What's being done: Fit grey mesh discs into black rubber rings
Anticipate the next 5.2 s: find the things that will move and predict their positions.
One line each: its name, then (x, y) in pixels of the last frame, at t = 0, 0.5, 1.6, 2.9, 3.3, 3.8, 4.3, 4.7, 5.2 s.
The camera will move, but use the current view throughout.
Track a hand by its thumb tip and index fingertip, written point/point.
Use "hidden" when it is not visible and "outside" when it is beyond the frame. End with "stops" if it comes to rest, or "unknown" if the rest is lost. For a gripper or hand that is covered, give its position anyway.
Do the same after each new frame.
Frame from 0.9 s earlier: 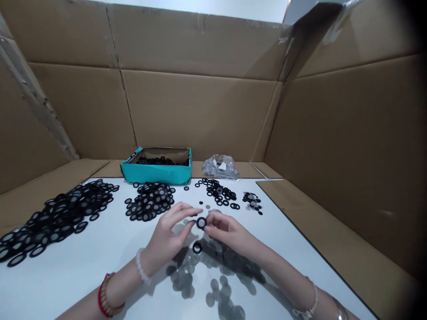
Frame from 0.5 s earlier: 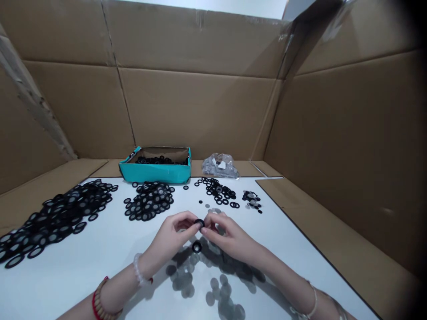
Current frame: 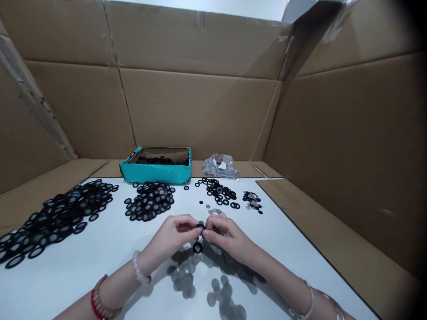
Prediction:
black rubber ring with grey mesh disc: (201, 228) (203, 227) (204, 223) (201, 227) (198, 223) (196, 220) (194, 215) (199, 216) (200, 223)
left hand: (204, 229)/(203, 236) (204, 223)/(203, 215) (202, 221)/(203, 209) (202, 227)/(202, 222) (198, 221)/(200, 217) unknown
right hand: (203, 228)/(213, 239) (200, 234)/(212, 239) (202, 234)/(209, 240) (205, 230)/(217, 242) (204, 229)/(207, 233) unknown

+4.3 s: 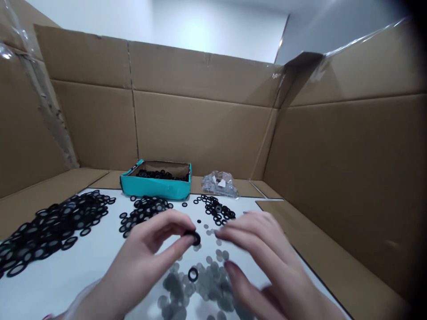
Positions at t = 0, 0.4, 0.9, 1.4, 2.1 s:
black rubber ring with grey mesh disc: (193, 237) (197, 237) (197, 246) (195, 243) (193, 240)
left hand: (191, 241)/(190, 235) (195, 241)/(199, 224) (196, 247)/(199, 238) (187, 239)/(195, 247) (195, 237)/(193, 233)
right hand: (229, 265)/(215, 246) (200, 236)/(204, 254) (205, 241)/(200, 256) (199, 246)/(203, 257) (195, 240)/(195, 246)

